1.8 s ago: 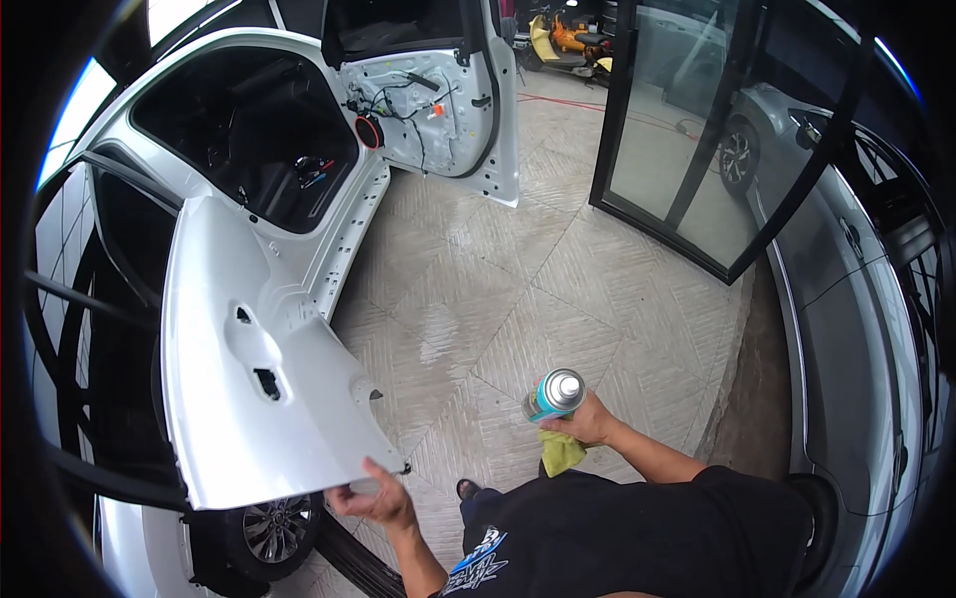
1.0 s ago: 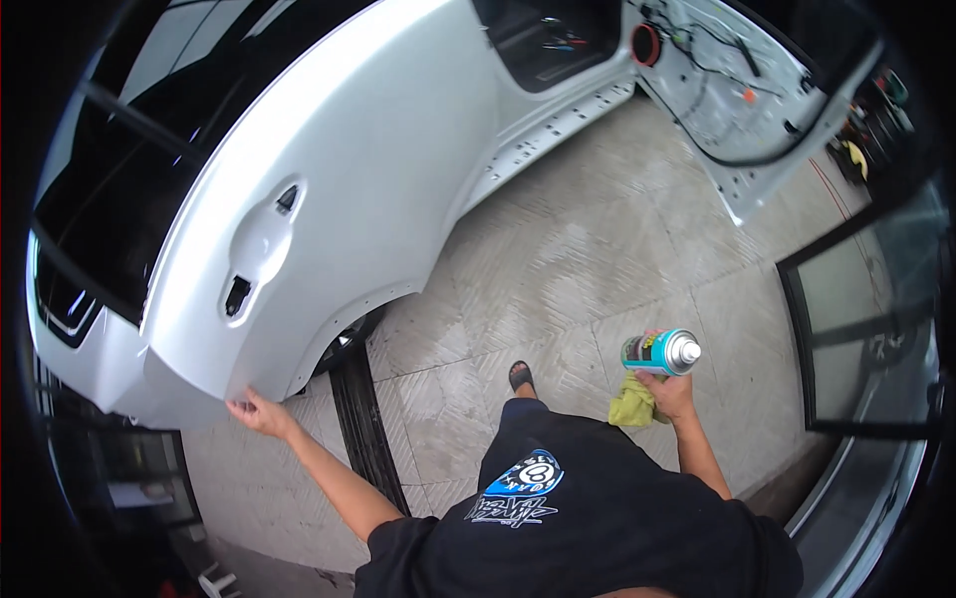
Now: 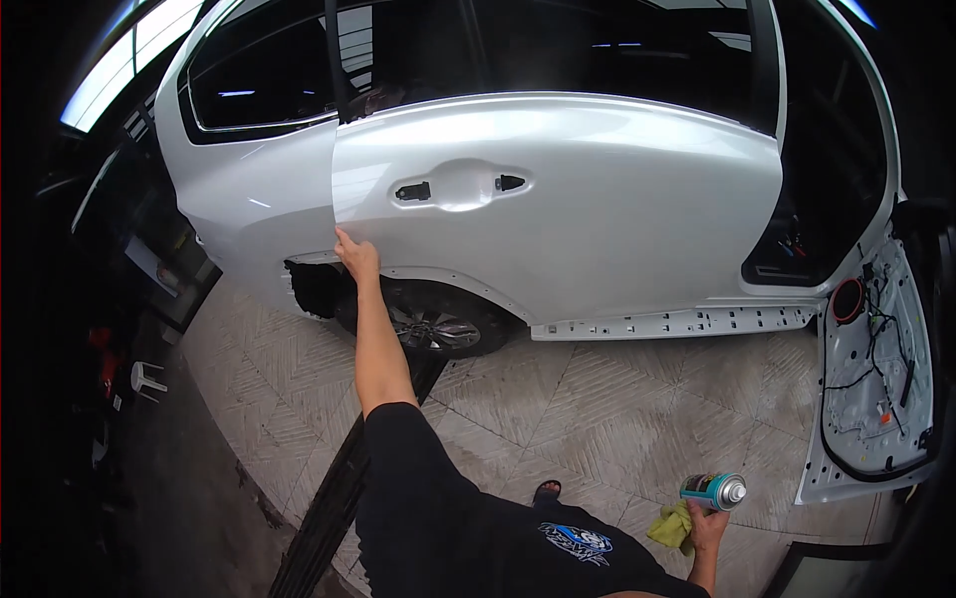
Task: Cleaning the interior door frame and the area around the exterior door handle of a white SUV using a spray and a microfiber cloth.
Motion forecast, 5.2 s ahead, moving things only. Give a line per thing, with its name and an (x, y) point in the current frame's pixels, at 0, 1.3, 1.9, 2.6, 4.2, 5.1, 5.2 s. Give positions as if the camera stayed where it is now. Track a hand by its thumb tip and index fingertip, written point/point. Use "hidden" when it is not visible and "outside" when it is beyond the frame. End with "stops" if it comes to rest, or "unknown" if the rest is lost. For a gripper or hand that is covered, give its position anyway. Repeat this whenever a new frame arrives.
teal aerosol spray can: (713, 490) (331, 385) (327, 368) (313, 368) (307, 312) stops
yellow-green microfiber cloth: (672, 528) (444, 187) (412, 249) (491, 260) (403, 220) (404, 249) (468, 235)
white SUV rear door: (545, 172) (499, 163) stops
left hand: (360, 241)/(335, 227) (354, 387)/(321, 369) (344, 371)/(314, 352) (327, 370)/(298, 353) (317, 324)/(304, 295) stops
right hand: (687, 505)/(712, 481) (448, 149)/(457, 140) (413, 206)/(417, 187) (489, 217)/(501, 222) (414, 218)/(415, 187) (431, 212)/(440, 205) (483, 191)/(517, 185)

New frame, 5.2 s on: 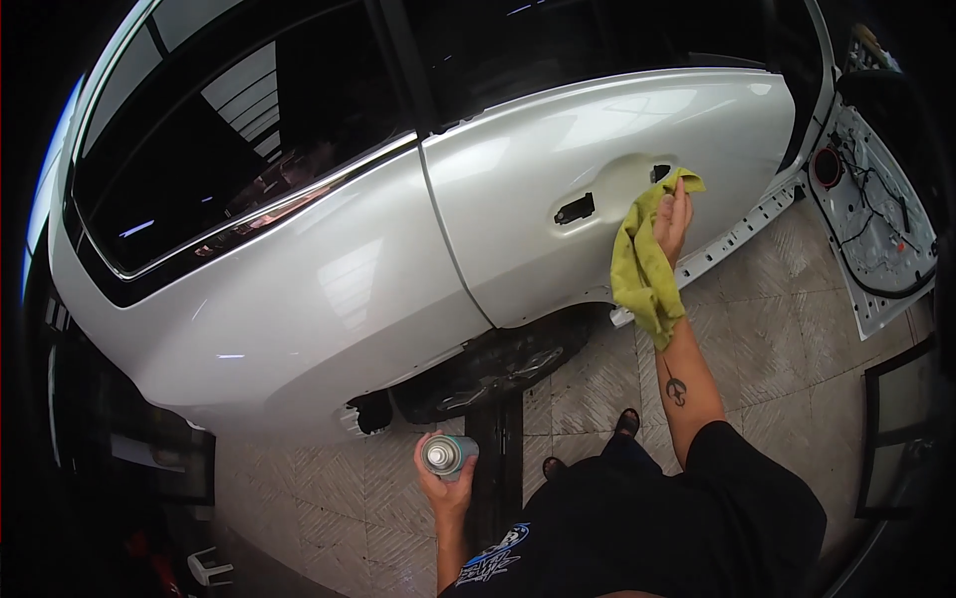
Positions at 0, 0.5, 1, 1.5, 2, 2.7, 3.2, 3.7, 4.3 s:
teal aerosol spray can: (448, 454) (449, 449) (439, 470) (447, 477) (412, 480) (403, 474) (412, 482) (409, 483) (449, 463)
yellow-green microfiber cloth: (645, 257) (522, 192) (521, 383) (462, 316) (457, 281) (395, 369) (456, 355) (370, 322) (641, 377)
left hand: (477, 457)/(427, 434) (481, 456)/(429, 431) (468, 474)/(417, 454) (478, 478)/(427, 462) (439, 479)/(389, 468) (424, 480)/(367, 475) (431, 484)/(378, 478) (431, 484)/(377, 481) (459, 458)/(405, 435)
right hand: (656, 202)/(672, 183) (525, 123)/(520, 104) (518, 343)/(511, 344) (454, 310)/(416, 295) (465, 282)/(430, 267) (416, 393)/(389, 401) (418, 326)/(386, 316) (354, 336)/(333, 326) (652, 342)/(636, 350)

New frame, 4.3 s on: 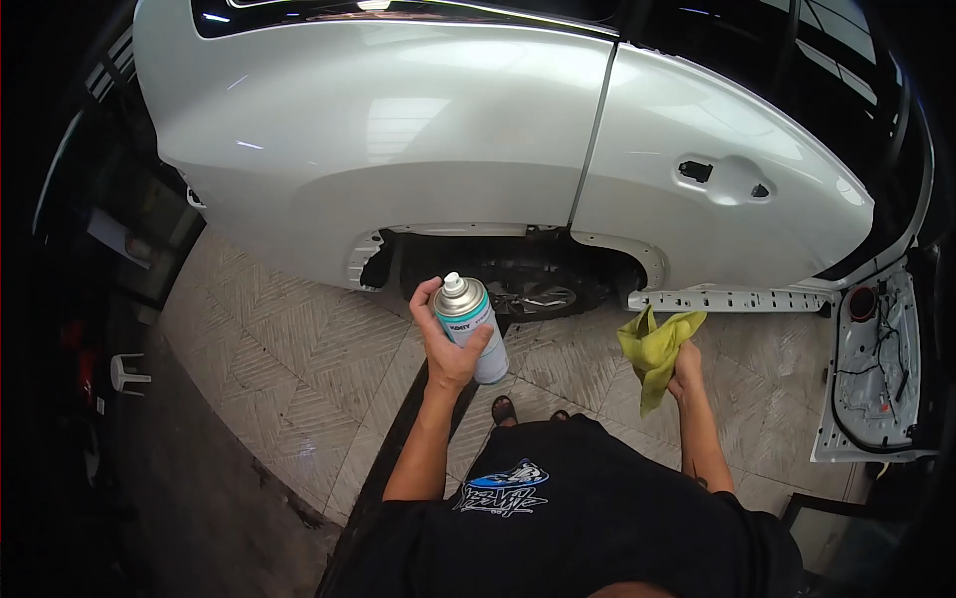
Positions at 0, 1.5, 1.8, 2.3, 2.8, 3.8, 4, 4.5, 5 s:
teal aerosol spray can: (472, 327) (487, 198) (415, 342) (334, 336) (314, 307) (283, 371) (293, 364) (281, 379) (300, 321)
yellow-green microfiber cloth: (656, 350) (622, 346) (587, 207) (534, 162) (369, 154) (502, 123) (353, 169) (564, 216) (538, 211)
left hand: (489, 325)/(438, 280) (503, 198)/(481, 155) (437, 334)/(407, 295) (343, 324)/(311, 293) (321, 298)/(284, 270) (293, 361)/(252, 355) (301, 355)/(260, 348) (281, 362)/(245, 352) (309, 308)/(266, 279)
right hand: (680, 324)/(662, 324) (611, 328)/(619, 298) (540, 214)/(570, 179) (486, 170)/(501, 136) (319, 186)/(318, 150) (448, 113)/(489, 95) (324, 212)/(323, 192) (513, 210)/(537, 191) (519, 198)/(542, 186)

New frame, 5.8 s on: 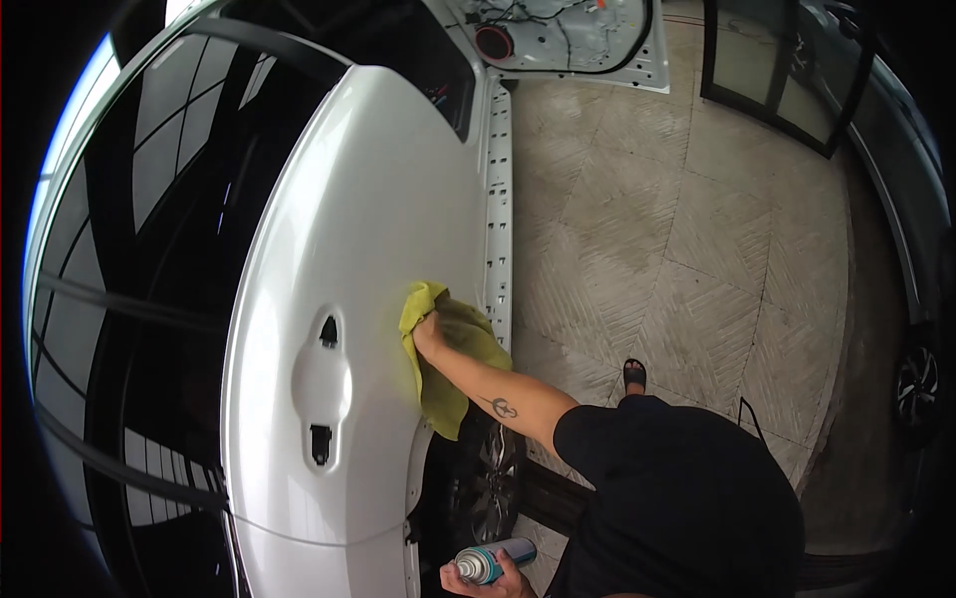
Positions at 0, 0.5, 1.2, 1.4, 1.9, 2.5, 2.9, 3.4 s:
teal aerosol spray can: (493, 561) (513, 313) (517, 84) (526, 74) (541, 59) (535, 40) (533, 38) (505, 61)
yellow-green microfiber cloth: (445, 351) (556, 202) (656, 35) (681, 8) (670, 30) (676, 16) (683, 32) (672, 74)
left hand: (505, 549)/(449, 565) (525, 310)/(473, 295) (530, 91)/(501, 69) (533, 78)/(505, 59) (547, 62)/(520, 48) (544, 47)/(519, 30) (550, 46)/(525, 29) (520, 64)/(493, 52)
right hand: (406, 307)/(406, 306) (570, 169)/(546, 170) (675, 13)/(664, 12) outside (663, 22)/(665, 21) (674, 6)/(676, 1) (674, 19)/(677, 12) (676, 54)/(673, 56)

